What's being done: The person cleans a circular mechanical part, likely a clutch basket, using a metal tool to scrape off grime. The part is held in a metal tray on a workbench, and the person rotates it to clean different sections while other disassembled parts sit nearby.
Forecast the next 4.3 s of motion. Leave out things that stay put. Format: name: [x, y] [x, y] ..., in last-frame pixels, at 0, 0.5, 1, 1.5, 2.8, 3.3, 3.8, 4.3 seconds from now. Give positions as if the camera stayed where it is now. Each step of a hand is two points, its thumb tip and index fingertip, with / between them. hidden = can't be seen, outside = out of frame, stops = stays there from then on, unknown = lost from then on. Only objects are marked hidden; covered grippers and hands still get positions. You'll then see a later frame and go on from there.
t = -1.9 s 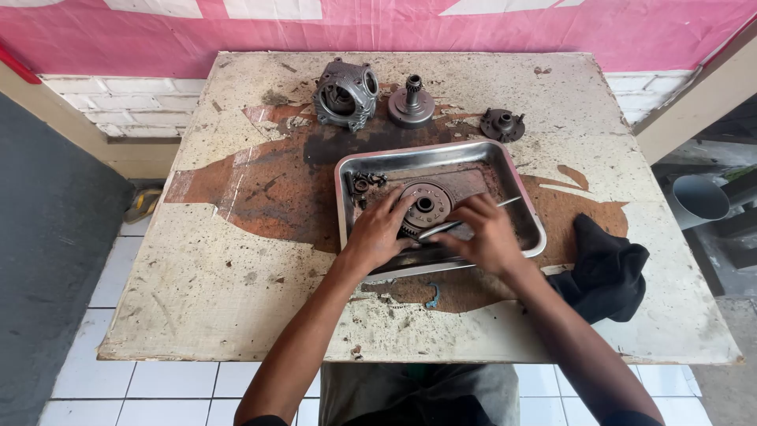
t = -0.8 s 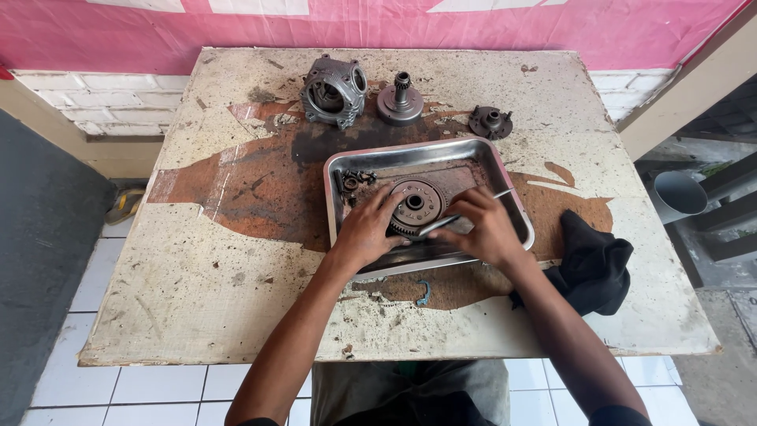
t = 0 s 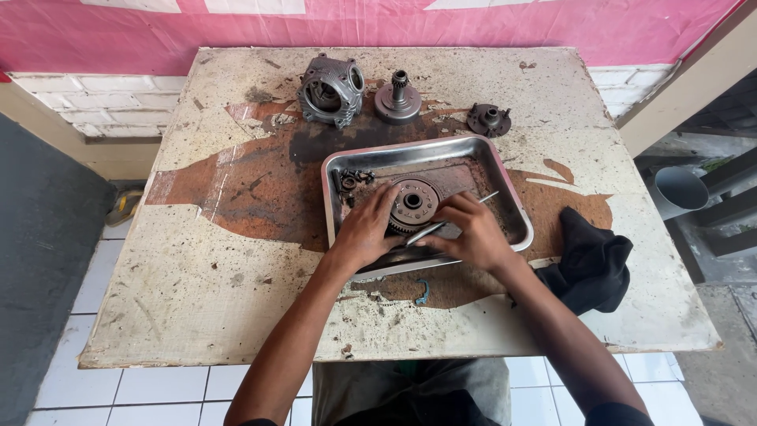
metal-handled cleaning brush: [448, 220] [446, 223] [457, 214] [466, 210] [436, 227] [447, 220] [464, 208] [469, 205]
left hand: [397, 240]/[398, 188] [399, 241]/[401, 196] [403, 239]/[409, 193] [404, 240]/[414, 199] stops
right hand: [418, 242]/[433, 224] [416, 246]/[433, 226] [424, 235]/[441, 219] [435, 226]/[453, 212] [406, 251]/[420, 232] [419, 238]/[430, 222] [431, 228]/[448, 212] [441, 220]/[456, 206]

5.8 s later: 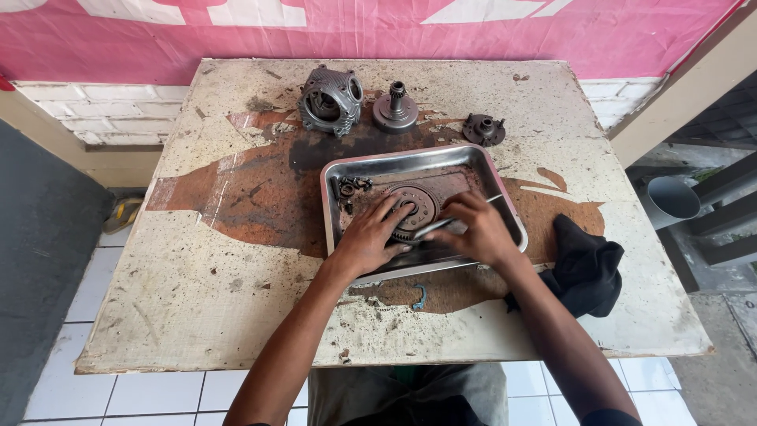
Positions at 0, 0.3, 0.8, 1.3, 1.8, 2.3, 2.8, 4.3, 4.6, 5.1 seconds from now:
metal-handled cleaning brush: [455, 218] [447, 223] [452, 220] [463, 214] [470, 210] [460, 216] [441, 228] [458, 217] [444, 228] [432, 235]
right hand: [428, 236]/[440, 221] [417, 242]/[431, 228] [424, 238]/[437, 223] [434, 230]/[450, 216] [443, 224]/[458, 211] [433, 232]/[446, 219] [414, 249]/[427, 231] [429, 233]/[445, 218] [417, 249]/[429, 231] [403, 256]/[416, 238]

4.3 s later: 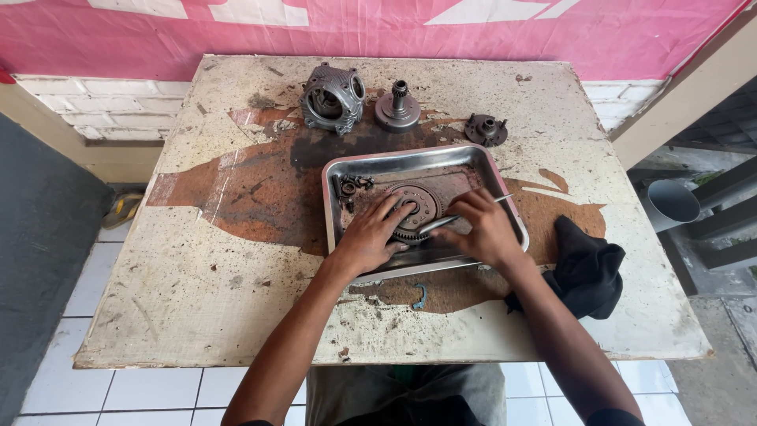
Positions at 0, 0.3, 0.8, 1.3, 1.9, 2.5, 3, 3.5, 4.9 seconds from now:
metal-handled cleaning brush: [459, 215] [445, 226] [432, 233] [441, 227] [437, 232] [438, 229] [448, 223] [467, 213] [438, 227]
right hand: [429, 231]/[446, 216] [418, 247]/[430, 229] [403, 254]/[417, 236] [411, 246]/[423, 230] [408, 252]/[421, 234] [408, 250]/[420, 232] [419, 241]/[430, 226] [440, 226]/[452, 213] [410, 245]/[423, 229]

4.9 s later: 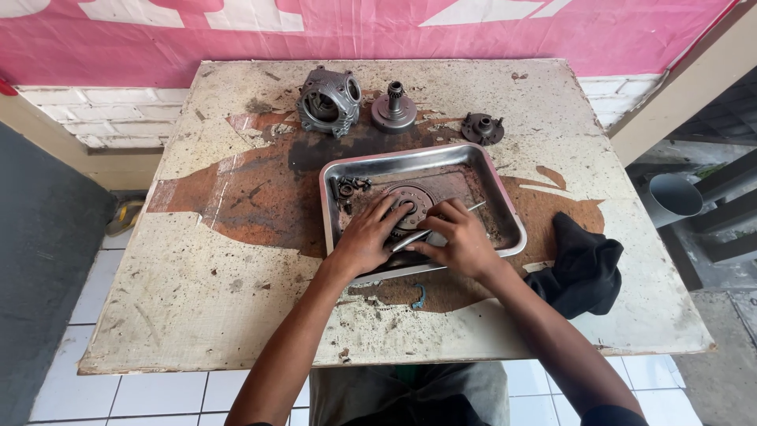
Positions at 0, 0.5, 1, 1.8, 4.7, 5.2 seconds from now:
metal-handled cleaning brush: [435, 227] [436, 228] [450, 218] [438, 229] [455, 212] [452, 215]
right hand: [407, 245]/[420, 229] [408, 245]/[420, 228] [421, 235]/[432, 221] [410, 251]/[424, 233] [425, 225]/[441, 214] [423, 228]/[439, 216]

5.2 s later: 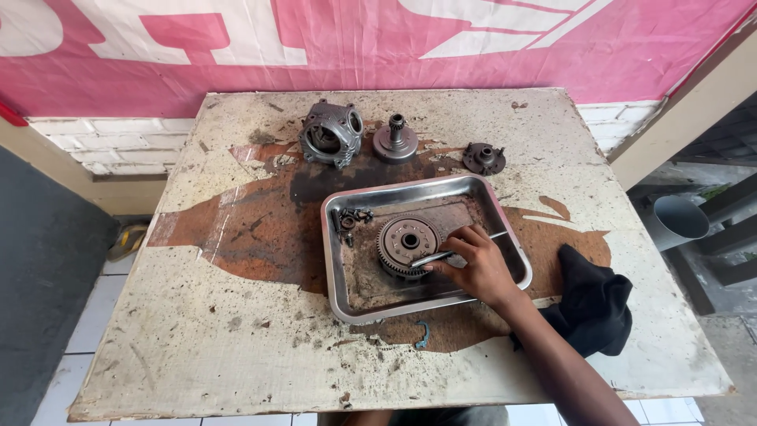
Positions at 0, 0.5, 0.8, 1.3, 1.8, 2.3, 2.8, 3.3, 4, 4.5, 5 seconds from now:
metal-handled cleaning brush: [455, 251] [448, 254] [461, 253] [460, 253] [469, 246] [473, 241] [465, 246] [456, 252] [464, 245] [453, 253] [448, 255]
right hand: [426, 264]/[442, 252] [417, 268]/[435, 254] [431, 268]/[449, 255] [430, 268]/[446, 254] [439, 259]/[454, 246] [443, 256]/[457, 244] [436, 259]/[450, 246] [427, 268]/[442, 253] [437, 261]/[451, 249] [427, 271]/[441, 256] [419, 271]/[434, 256]

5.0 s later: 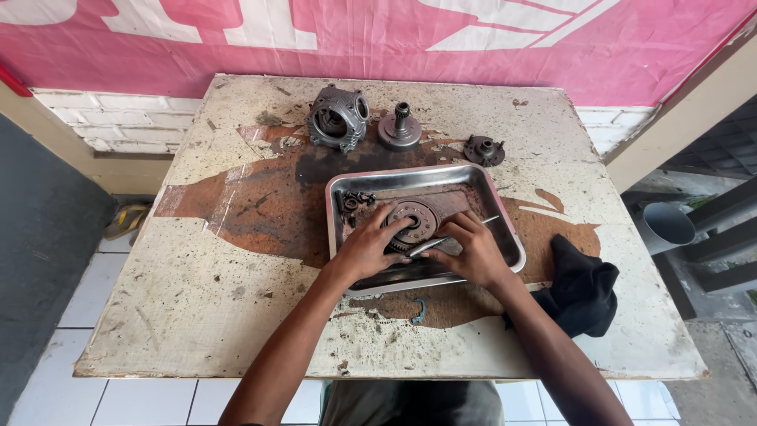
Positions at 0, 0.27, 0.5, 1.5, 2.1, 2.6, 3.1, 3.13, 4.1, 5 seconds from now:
metal-handled cleaning brush: [451, 237] [469, 227] [445, 241] [451, 240] [461, 229] [467, 229] [471, 228] [472, 229] [457, 236] [444, 244]
right hand: [423, 251]/[437, 237] [442, 240]/[456, 228] [419, 254]/[434, 240] [424, 255]/[438, 242] [434, 247]/[449, 234] [439, 245]/[453, 232] [439, 245]/[453, 231] [440, 244]/[455, 229] [426, 250]/[440, 237] [416, 261]/[429, 245]

